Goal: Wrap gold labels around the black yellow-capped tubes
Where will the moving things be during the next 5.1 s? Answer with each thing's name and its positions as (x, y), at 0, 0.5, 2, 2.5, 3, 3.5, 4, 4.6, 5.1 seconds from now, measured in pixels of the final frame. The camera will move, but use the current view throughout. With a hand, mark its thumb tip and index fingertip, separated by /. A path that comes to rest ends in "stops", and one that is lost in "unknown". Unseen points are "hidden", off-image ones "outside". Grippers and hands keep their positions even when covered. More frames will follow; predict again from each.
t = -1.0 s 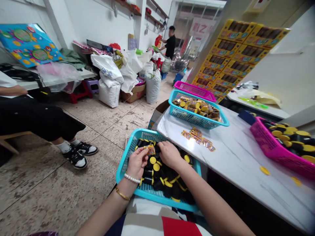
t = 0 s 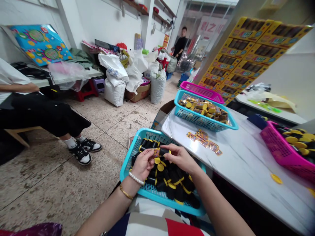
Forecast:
gold label: (157, 153) (159, 151) (162, 158) (162, 163) (211, 108) hidden hidden hidden hidden
black yellow-capped tube: (164, 152) (164, 152) (163, 159) (164, 163) (212, 108) hidden hidden hidden hidden
gold label: hidden hidden hidden hidden hidden (192, 134) (161, 158) (161, 153) (161, 161)
left hand: (156, 149)/(155, 150) (155, 148)/(154, 147) (164, 157)/(164, 159) (161, 153)/(163, 161) (164, 156)/(165, 160) unknown
right hand: (165, 155)/(159, 147) (165, 155)/(161, 150) (168, 161)/(165, 155) (164, 168)/(161, 159) (207, 108)/(208, 102) (191, 135)/(189, 138) (162, 158)/(162, 149) (162, 159)/(165, 162) (161, 155)/(163, 160)

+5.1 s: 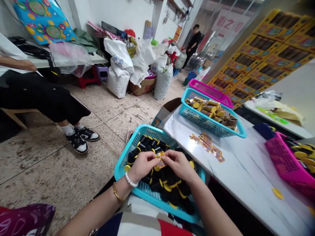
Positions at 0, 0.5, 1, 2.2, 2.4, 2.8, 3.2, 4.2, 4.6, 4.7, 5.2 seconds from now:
gold label: (159, 161) (161, 157) (160, 153) (163, 159) (162, 163) (162, 159) (161, 158) (159, 157) stops
black yellow-capped tube: hidden hidden hidden hidden hidden hidden (191, 173) (168, 160) (169, 160) (171, 159) (165, 159)
left hand: (162, 159)/(159, 163) (155, 150)/(158, 157) (159, 155)/(160, 154) (163, 159)/(160, 161) (162, 158)/(160, 160) (160, 156)/(158, 156) (159, 156)/(159, 156) (158, 153)/(156, 155) stops
right hand: (161, 156)/(161, 160) (166, 152)/(165, 161) (163, 154)/(162, 160) (168, 161)/(166, 163) (188, 166)/(191, 159) (188, 170)/(189, 163) (189, 170)/(193, 168) (170, 162)/(167, 155) (170, 162)/(168, 153) (171, 161)/(169, 154) (166, 161)/(163, 153)

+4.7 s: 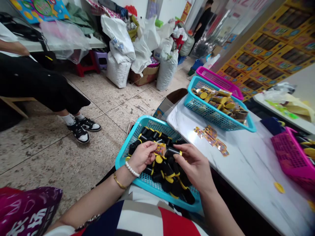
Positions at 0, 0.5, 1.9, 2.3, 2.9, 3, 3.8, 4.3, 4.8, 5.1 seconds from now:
gold label: (161, 149) (160, 149) hidden (160, 151) (160, 148) (160, 149) (162, 156) (163, 154) (253, 91) (231, 94)
black yellow-capped tube: (174, 152) (168, 152) hidden (162, 152) (162, 149) (162, 150) (163, 156) (163, 154) (253, 91) (231, 94)
right hand: (175, 154)/(173, 147) (169, 154)/(166, 146) unknown

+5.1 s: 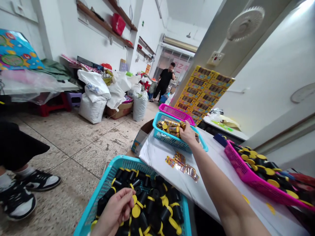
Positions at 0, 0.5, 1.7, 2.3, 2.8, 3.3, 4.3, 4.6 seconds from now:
gold label: hidden hidden (135, 192) (138, 194) (135, 193) (130, 188) stops
left hand: (134, 191)/(135, 195) (128, 187)/(129, 188) (138, 190)/(138, 192) (132, 192)/(133, 198) (134, 194)/(134, 195) (126, 187)/(125, 189) (125, 186)/(124, 186) (125, 186)/(126, 186)
right hand: (179, 128)/(184, 122) (190, 128)/(193, 123) (138, 196)/(134, 192) (143, 192)/(142, 200) (137, 198)/(138, 205) (130, 174)/(135, 172) (143, 184)/(142, 175) (137, 188)/(137, 181)

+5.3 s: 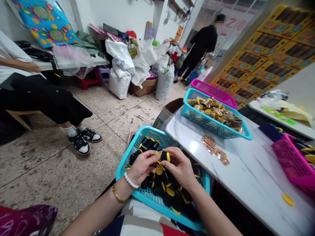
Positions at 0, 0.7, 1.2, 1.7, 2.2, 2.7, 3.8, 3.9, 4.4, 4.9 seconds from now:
gold label: (158, 156) (158, 158) (162, 162) (155, 160) (166, 162) (168, 156) (183, 137) (208, 113) hidden hidden
black yellow-capped tube: (164, 156) (162, 159) (164, 164) (155, 164) (167, 164) (169, 156) (183, 137) (208, 113) hidden hidden
left hand: (159, 155)/(160, 154) (163, 159)/(163, 153) (162, 156)/(163, 159) (189, 163)/(188, 164) (169, 165)/(162, 169) (163, 157)/(164, 155) unknown
right hand: (164, 161)/(164, 151) (166, 165)/(163, 157) (167, 167)/(165, 156) (163, 170)/(162, 168) (160, 170)/(161, 159) (175, 159)/(173, 145) (187, 138)/(185, 134) (208, 119)/(207, 113) (167, 158)/(162, 152) (199, 132)/(196, 131)

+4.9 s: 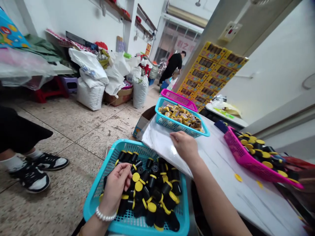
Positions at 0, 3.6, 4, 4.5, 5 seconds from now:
gold label: hidden (133, 169) (135, 170) (130, 164) (128, 163)
right hand: (170, 138)/(169, 137) (136, 122)/(138, 125) (182, 149)/(180, 148) (148, 181)/(145, 175) (134, 179)/(133, 180)

